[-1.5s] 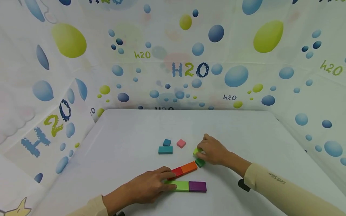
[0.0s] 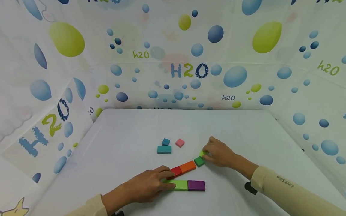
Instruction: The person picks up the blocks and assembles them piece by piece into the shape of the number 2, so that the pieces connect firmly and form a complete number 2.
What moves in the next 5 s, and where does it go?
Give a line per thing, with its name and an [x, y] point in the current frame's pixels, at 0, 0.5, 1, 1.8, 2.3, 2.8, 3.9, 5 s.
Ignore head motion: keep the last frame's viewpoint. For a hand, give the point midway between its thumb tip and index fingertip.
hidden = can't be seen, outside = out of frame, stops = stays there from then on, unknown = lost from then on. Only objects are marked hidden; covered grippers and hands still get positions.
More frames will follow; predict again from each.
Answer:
small pink square block: [180, 143] [180, 143] [180, 143] [180, 143] [180, 143] [180, 143] [180, 145] [194, 141]
right hand: [199, 155] [197, 155] [197, 156] [196, 153] [188, 148] [179, 145] [176, 145] [190, 142]

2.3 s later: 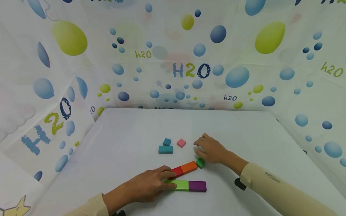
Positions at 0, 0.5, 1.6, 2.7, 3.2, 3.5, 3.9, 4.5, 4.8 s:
small pink square block: [181, 143] [181, 143] [181, 145] [196, 141] [201, 143] [202, 144] stops
right hand: [190, 148] [181, 146] [178, 145] [192, 142] [196, 145] [198, 145] stops

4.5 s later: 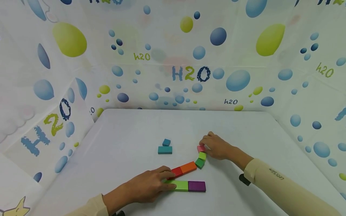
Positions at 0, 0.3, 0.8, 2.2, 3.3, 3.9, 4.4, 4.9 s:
teal rectangular block: [165, 150] [165, 150] [165, 150] [165, 150] [166, 151] [174, 146] [183, 140] [186, 141]
right hand: [198, 149] [198, 149] [199, 146] [189, 176] stops

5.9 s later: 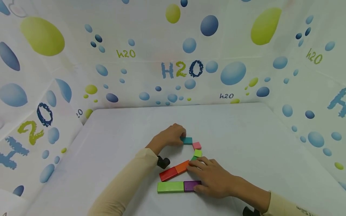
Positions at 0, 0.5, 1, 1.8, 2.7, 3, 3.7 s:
small blue square block: [160, 143] [160, 143] [160, 143] [162, 142] [171, 143] stops
left hand: [180, 141] [173, 137] [160, 140] [159, 142] [168, 142] stops

